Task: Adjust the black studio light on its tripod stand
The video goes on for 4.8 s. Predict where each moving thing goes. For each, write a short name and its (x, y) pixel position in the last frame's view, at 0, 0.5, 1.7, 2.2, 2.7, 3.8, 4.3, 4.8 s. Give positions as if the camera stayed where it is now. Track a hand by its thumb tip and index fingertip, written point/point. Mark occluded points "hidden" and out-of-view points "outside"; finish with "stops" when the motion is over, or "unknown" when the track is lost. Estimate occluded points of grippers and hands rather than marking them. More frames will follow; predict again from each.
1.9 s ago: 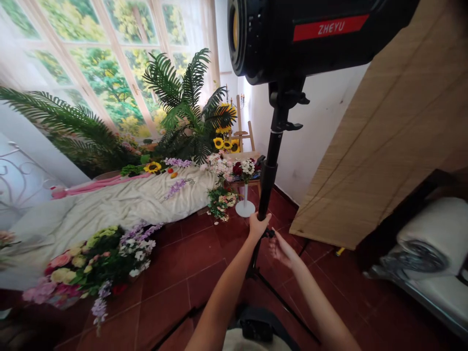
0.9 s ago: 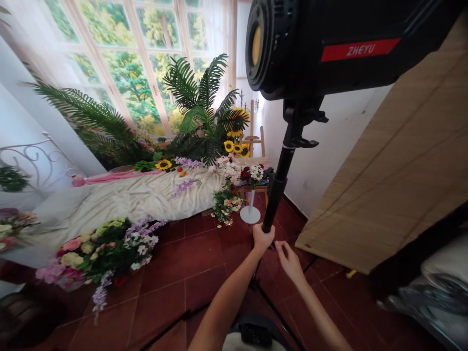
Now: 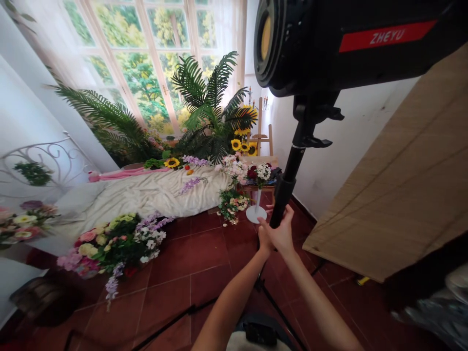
black ZHEYU LED studio light on stand: (336, 54) (325, 69) (321, 85) (308, 136) (303, 145) (304, 144) (306, 144) (315, 148)
right hand: (263, 218)/(280, 203) (266, 205)/(270, 211) (265, 209)/(269, 215) (263, 225)/(268, 229) (272, 234)/(275, 225) (283, 251)/(284, 249) (285, 245)/(287, 255) unknown

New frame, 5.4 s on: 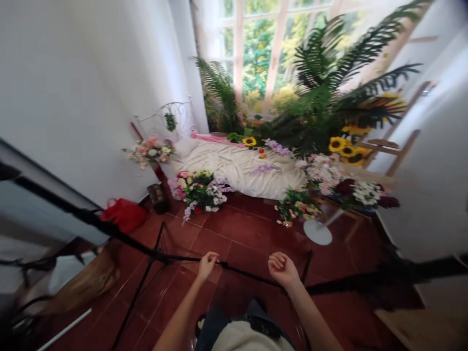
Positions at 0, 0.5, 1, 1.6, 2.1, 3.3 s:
black dome reflector lamp on stand: (66, 207) (66, 207) (66, 207) outside outside outside
right hand: (277, 255)/(285, 261) (200, 257)/(207, 259) (146, 255)/(153, 255) (99, 217)/(101, 216) (72, 225)/(76, 222) (89, 230)/(90, 227)

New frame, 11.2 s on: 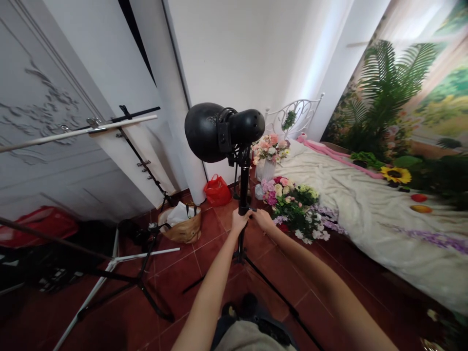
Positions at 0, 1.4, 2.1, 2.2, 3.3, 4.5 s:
black dome reflector lamp on stand: (223, 132) (226, 150) (241, 18) (231, 7) outside (212, 28)
right hand: (253, 216)/(251, 216) (237, 208)/(245, 201) unknown

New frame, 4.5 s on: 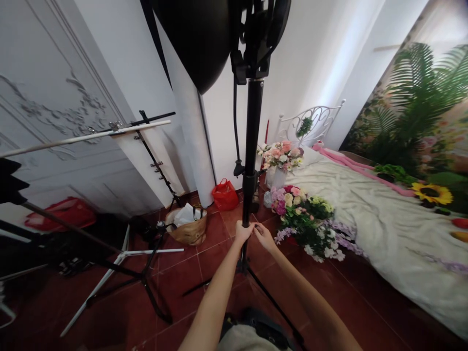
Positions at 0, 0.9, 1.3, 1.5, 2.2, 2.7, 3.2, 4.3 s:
black dome reflector lamp on stand: (223, 39) (217, 32) (220, 31) (220, 26) (222, 21) (220, 21) (218, 27) (231, 26)

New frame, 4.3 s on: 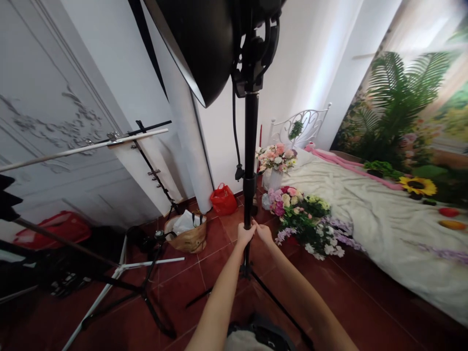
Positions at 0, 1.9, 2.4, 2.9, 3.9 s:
left hand: (256, 226)/(254, 232) outside unknown

